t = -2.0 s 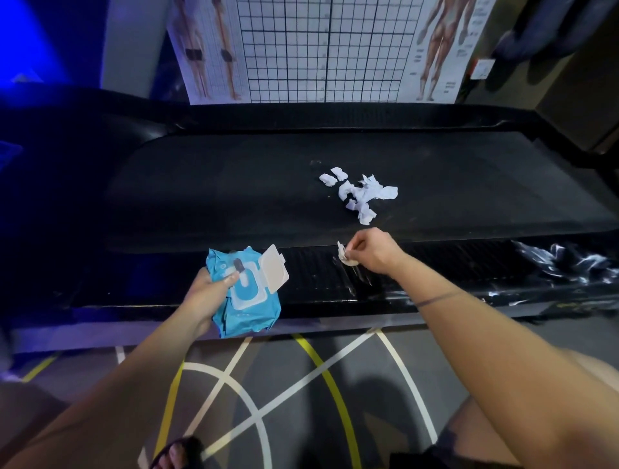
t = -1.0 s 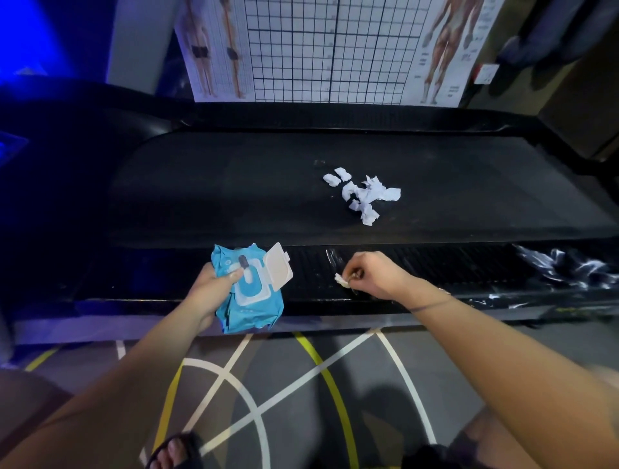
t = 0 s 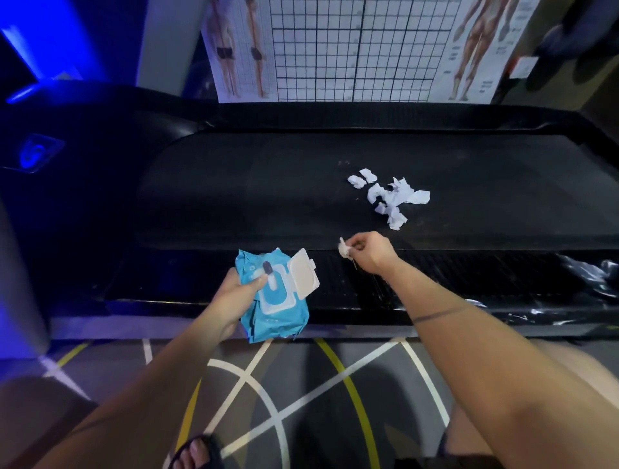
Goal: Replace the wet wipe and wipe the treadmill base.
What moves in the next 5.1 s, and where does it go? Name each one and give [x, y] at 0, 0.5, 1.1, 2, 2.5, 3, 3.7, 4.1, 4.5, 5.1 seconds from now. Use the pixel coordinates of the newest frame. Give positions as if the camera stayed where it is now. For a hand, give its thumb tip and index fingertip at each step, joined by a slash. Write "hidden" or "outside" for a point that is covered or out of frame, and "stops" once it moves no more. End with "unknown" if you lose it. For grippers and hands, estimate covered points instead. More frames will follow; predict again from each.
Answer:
blue wet wipe pack: [274, 294] [273, 293] [272, 286] [313, 288] [296, 304] [275, 294] [235, 282] [231, 282] [239, 278] [246, 283]
small crumpled wet wipe: [345, 249] [351, 259] [384, 244] [372, 218] stops
white wet wipe: hidden hidden hidden hidden hidden [309, 263] [373, 251] [328, 281] [324, 290] [328, 263]
left hand: [266, 276]/[265, 269] [267, 273]/[266, 267] [267, 269]/[266, 265] [307, 254]/[305, 247] [305, 265]/[312, 268] [263, 258]/[266, 265] [216, 253]/[216, 261] [210, 251]/[211, 258] [221, 248]/[222, 255] [224, 258]/[226, 264]
right hand: [353, 250]/[347, 250] [355, 262]/[366, 268] [389, 245]/[392, 248] [326, 285]/[320, 278] [305, 288]/[307, 290] [349, 237]/[343, 246] [402, 196]/[398, 201] [326, 269]/[335, 269] [322, 280]/[330, 276] [313, 266]/[339, 246]

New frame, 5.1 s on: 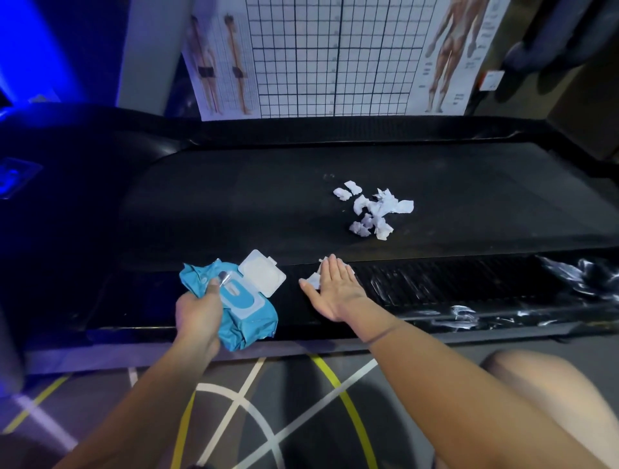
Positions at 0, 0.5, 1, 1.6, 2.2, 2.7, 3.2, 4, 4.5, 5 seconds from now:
blue wet wipe pack: [236, 303] [240, 303] [239, 303] [247, 301] [241, 304] [248, 302] [255, 304] [252, 303] [265, 304] [265, 306]
white wet wipe: [318, 277] [338, 275] [339, 290] [364, 319] [358, 274] [368, 288] [379, 317] [368, 279] [388, 310] [393, 269]
left hand: [213, 278]/[215, 284] [219, 276]/[222, 282] [219, 278]/[221, 286] [225, 276]/[225, 282] [219, 280]/[220, 284] [225, 279]/[229, 282] [233, 281]/[235, 285] [233, 281]/[232, 285] [248, 283]/[251, 286] [247, 284]/[246, 287]
right hand: [304, 280]/[328, 259] [328, 280]/[347, 262] [336, 304]/[345, 278] [385, 317]/[373, 325] [359, 284]/[349, 280] [384, 307]/[358, 296] [394, 316]/[382, 317] [384, 294]/[361, 279] [395, 322]/[381, 330] [411, 257]/[394, 248]

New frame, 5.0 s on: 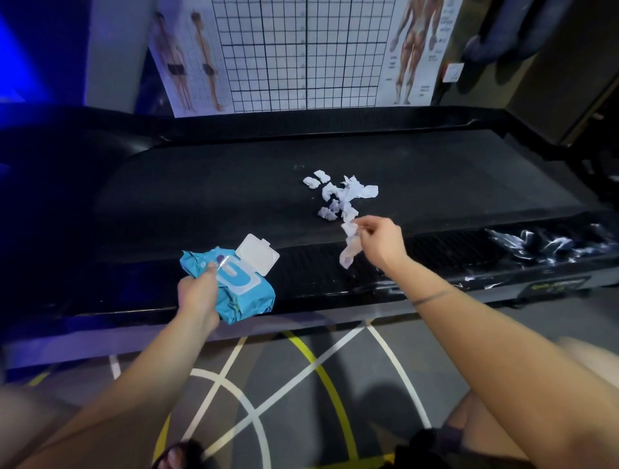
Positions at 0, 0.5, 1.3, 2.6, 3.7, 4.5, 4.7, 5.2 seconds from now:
blue wet wipe pack: [235, 284] [236, 284] [242, 284] [248, 276] [239, 275] [262, 268] [269, 238] [276, 222]
white wet wipe: [351, 244] [337, 255] [355, 285] [334, 252] [324, 263] [346, 277] [376, 227] [338, 251]
left hand: [216, 264]/[217, 268] [217, 263]/[217, 268] [226, 267]/[228, 271] [231, 260]/[233, 264] [221, 257]/[223, 262] [247, 252]/[247, 255] [253, 221]/[256, 220] [259, 201]/[265, 201]
right hand: [366, 232]/[352, 226] [353, 265]/[333, 255] [371, 290]/[353, 290] [350, 253]/[331, 240] [326, 260]/[322, 257] [351, 278]/[345, 279] [380, 239]/[376, 234] [343, 257]/[343, 260]

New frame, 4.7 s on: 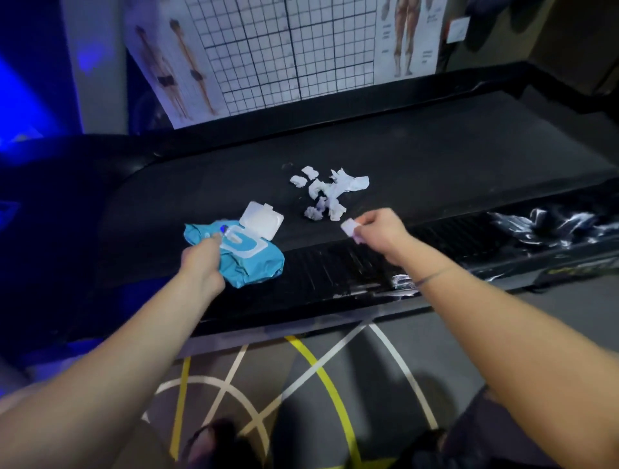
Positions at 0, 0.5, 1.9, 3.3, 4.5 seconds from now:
blue wet wipe pack: [241, 251] [246, 235] [224, 271] [234, 261] [261, 250]
white wet wipe: [351, 228] [317, 257] [333, 248] [307, 248] [345, 312]
left hand: [222, 237]/[226, 235] [225, 217]/[232, 215] [207, 254]/[212, 258] [215, 243]/[220, 247] [242, 231]/[247, 239]
right hand: [357, 241]/[352, 236] [322, 262]/[322, 265] [337, 248]/[336, 252] [317, 255]/[313, 254] [354, 318]/[356, 315]

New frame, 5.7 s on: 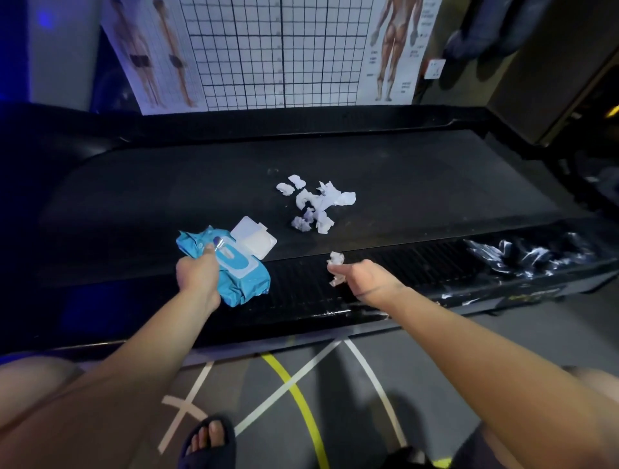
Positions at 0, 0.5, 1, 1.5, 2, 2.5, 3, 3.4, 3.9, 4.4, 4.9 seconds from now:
blue wet wipe pack: [230, 265] [253, 265] [239, 289] [223, 295] [259, 328] [237, 345] [232, 333] [229, 323] [222, 324] [245, 313] [201, 322]
white wet wipe: [337, 268] [356, 294] [347, 256] [346, 280] [389, 283] [363, 252] [365, 278] [392, 272] [351, 280] [372, 306] [343, 260]
left hand: [210, 244]/[213, 251] [232, 244]/[234, 253] [223, 263]/[229, 269] [205, 270]/[212, 274] [238, 305]/[251, 301] [220, 329]/[224, 321] [216, 319]/[222, 310] [213, 312]/[218, 303] [206, 312]/[211, 306] [230, 301]/[233, 295] [185, 311]/[187, 306]
right hand: [358, 277]/[330, 263] [358, 296]/[356, 296] [359, 260]/[349, 256] [364, 287]/[341, 276] [401, 279]/[395, 267] [378, 258]/[371, 255] [380, 280]/[362, 278] [403, 270]/[393, 267] [366, 280]/[349, 279] [384, 301]/[372, 300] [358, 260]/[348, 257]

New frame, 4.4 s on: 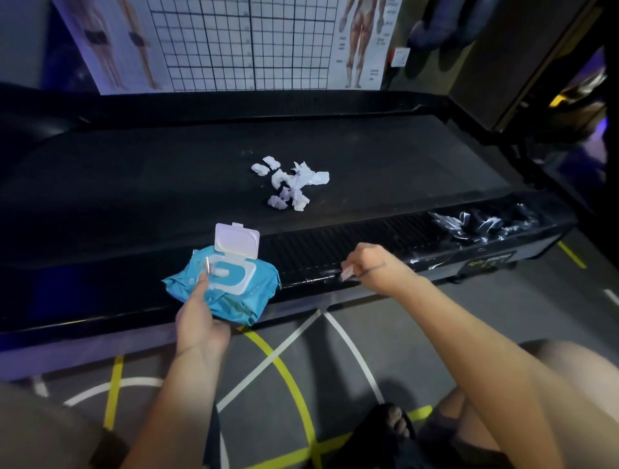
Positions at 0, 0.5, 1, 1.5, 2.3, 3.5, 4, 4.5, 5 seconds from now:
blue wet wipe pack: [225, 282] [182, 293] [169, 300] [177, 294] [198, 295] [200, 307] [214, 303] [215, 305] [223, 299]
white wet wipe: [347, 273] [319, 231] [275, 238] [309, 230] [304, 280] [315, 276] [313, 283] [353, 275] [358, 277]
left hand: [211, 271]/[212, 267] [164, 281]/[166, 279] [149, 290]/[159, 288] [156, 283]/[161, 281] [182, 282]/[182, 278] [185, 293]/[184, 289] [201, 291]/[201, 285] [201, 293]/[200, 288] [209, 285]/[207, 282]
right hand: [358, 267]/[347, 267] [333, 231]/[323, 229] [286, 234]/[275, 234] [321, 230]/[311, 231] [295, 299]/[287, 277] [328, 295]/[321, 264] [319, 285]/[310, 273] [357, 278]/[348, 280] [370, 281]/[361, 277]

